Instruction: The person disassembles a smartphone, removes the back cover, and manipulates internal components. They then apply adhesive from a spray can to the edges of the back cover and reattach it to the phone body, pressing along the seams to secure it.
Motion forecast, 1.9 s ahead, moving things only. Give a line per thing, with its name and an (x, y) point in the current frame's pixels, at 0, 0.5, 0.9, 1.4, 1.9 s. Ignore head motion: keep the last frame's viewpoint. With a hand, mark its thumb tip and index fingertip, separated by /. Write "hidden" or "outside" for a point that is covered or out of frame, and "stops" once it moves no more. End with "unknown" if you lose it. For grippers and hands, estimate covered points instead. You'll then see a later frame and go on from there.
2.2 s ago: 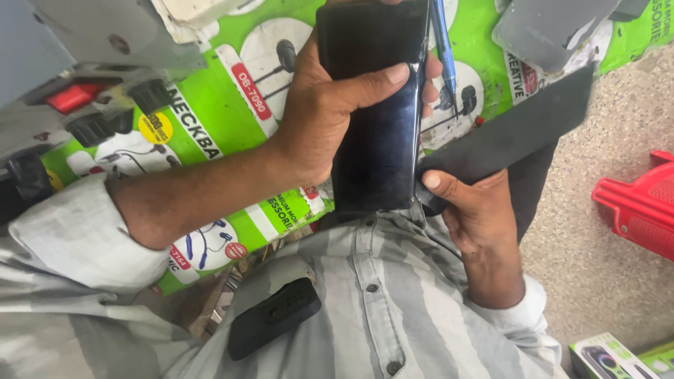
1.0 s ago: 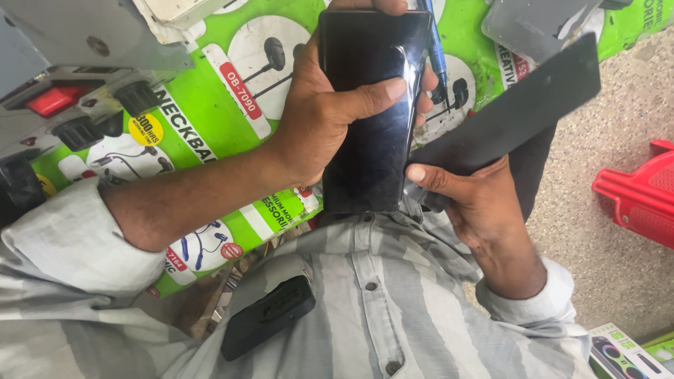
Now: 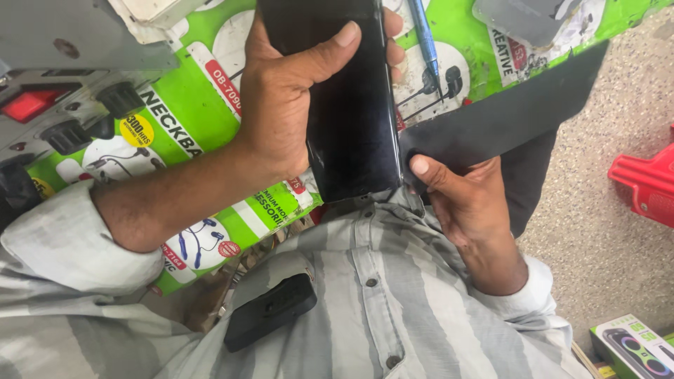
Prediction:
black smartphone: (341, 89) (341, 86) (346, 86) (337, 71) (340, 69)
thin dark gray plastic sheet: (505, 118) (507, 123) (510, 110) (558, 161) (551, 175)
left hand: (350, 30)/(361, 14) (349, 28)/(356, 17) (358, 36)/(375, 27) (260, 2)/(348, 17) (242, 23)/(375, 47)
right hand: (418, 160)/(430, 123) (420, 160)/(429, 132) (422, 150)/(436, 128) (439, 169)/(440, 169) (423, 169)/(434, 164)

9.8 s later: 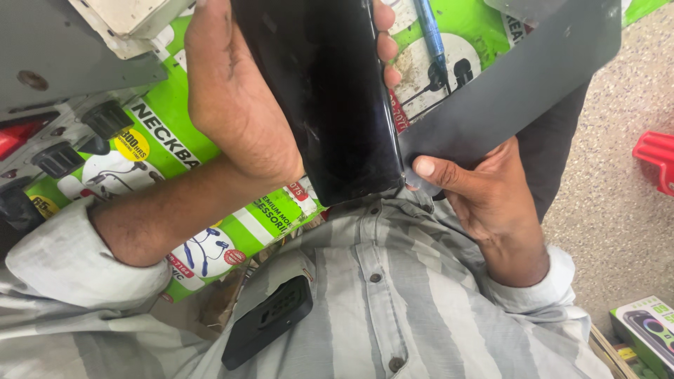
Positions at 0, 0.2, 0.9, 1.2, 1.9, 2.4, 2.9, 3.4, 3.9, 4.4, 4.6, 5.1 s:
black smartphone: hidden hidden (336, 93) (351, 99) (352, 110) (348, 111) (348, 104) (340, 107) (345, 110) (342, 120) (341, 118) (342, 113)
thin dark gray plastic sheet: (516, 89) (507, 94) (507, 94) (529, 103) (523, 106) (505, 137) (517, 133) (490, 126) (507, 108) (501, 99) (494, 118) (500, 105)
right hand: (418, 162)/(425, 138) (416, 161)/(419, 136) (411, 165)/(416, 132) (406, 164)/(426, 120) (416, 164)/(446, 121) (395, 168)/(410, 149) (403, 157)/(425, 133) (394, 172)/(418, 132) (392, 171)/(407, 134) (407, 160)/(424, 125) (403, 158)/(423, 126) (397, 151)/(412, 135)

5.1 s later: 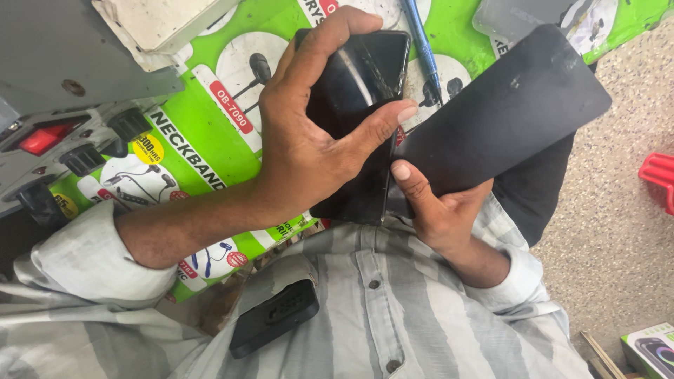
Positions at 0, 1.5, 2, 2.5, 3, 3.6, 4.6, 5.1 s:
black smartphone: (353, 127) (305, 128) (310, 95) (310, 103) (311, 107) (313, 113) (335, 117) (329, 122)
thin dark gray plastic sheet: (499, 122) (417, 123) (448, 77) (443, 85) (447, 92) (439, 94) (522, 56) (532, 68)
yellow spray can: hidden outside (517, 229) (478, 230) (516, 238) hidden hidden hidden
left hand: (403, 108)/(362, 35) (335, 82)/outside (339, 50)/outside (336, 54)/outside (332, 53)/outside (322, 59)/outside (335, 57)/(281, 3) (345, 67)/(284, 10)

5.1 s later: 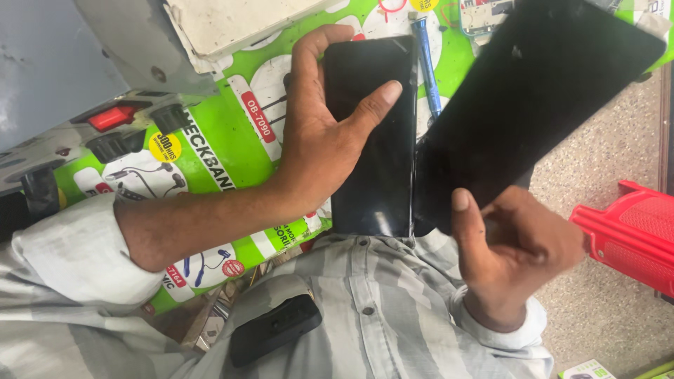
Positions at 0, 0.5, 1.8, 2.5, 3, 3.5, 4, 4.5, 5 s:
black smartphone: (372, 137) (373, 146) (386, 149) (387, 143) (377, 148) (376, 152) (378, 158) (377, 159) (380, 154)
thin dark gray plastic sheet: (533, 116) (506, 166) (520, 154) (524, 160) (508, 180) (506, 195) (501, 182) (516, 198) (519, 222)
left hand: (394, 96)/(352, 45) (408, 111)/(366, 63) (419, 118)/(371, 66) (429, 130)/(377, 62) (425, 122)/(375, 73) (421, 127)/(403, 79) (424, 128)/(400, 88) (418, 126)/(382, 91) (419, 127)/(380, 94)
right hand: (459, 185)/(466, 179) (428, 185)/(439, 178) (435, 172)/(446, 158) (433, 175)/(442, 159) (417, 194)/(448, 169) (411, 195)/(433, 181) (416, 194)/(431, 179) (422, 193)/(420, 172) (422, 204)/(423, 193)

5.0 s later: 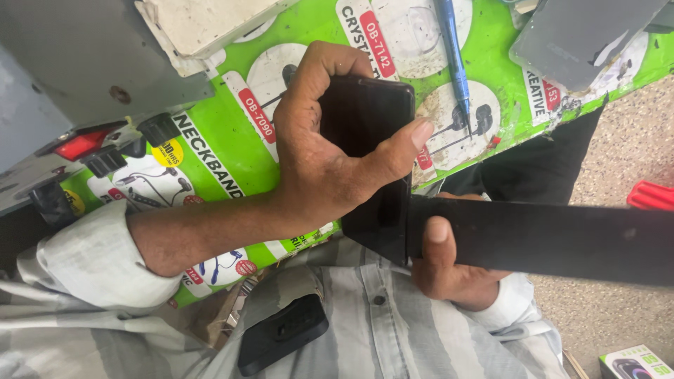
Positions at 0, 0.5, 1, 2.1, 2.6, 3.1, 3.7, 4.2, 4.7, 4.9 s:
black smartphone: (373, 168) (379, 169) (385, 172) (388, 169) (388, 172) (391, 171) (385, 167) (394, 191) (395, 223) (405, 231)
thin dark gray plastic sheet: (546, 240) (544, 237) (549, 253) (549, 242) (551, 275) (554, 271) (551, 264) (486, 283) (498, 305) (495, 311)
left hand: (420, 135)/(371, 97) (427, 147)/(370, 104) (436, 153)/(382, 108) (438, 150)/(382, 108) (434, 144)/(384, 111) (408, 155)/(387, 100) (439, 164)/(373, 93) (449, 218)/(368, 126) (463, 243)/(389, 195) (455, 257)/(377, 203)
right hand: (430, 214)/(432, 198) (433, 204)/(440, 201) (433, 206)/(440, 217) (437, 206)/(436, 223) (438, 213)/(442, 249) (449, 203)/(445, 238) (427, 221)/(430, 212) (443, 231)/(474, 238) (435, 245)/(469, 250) (430, 247)/(470, 256)

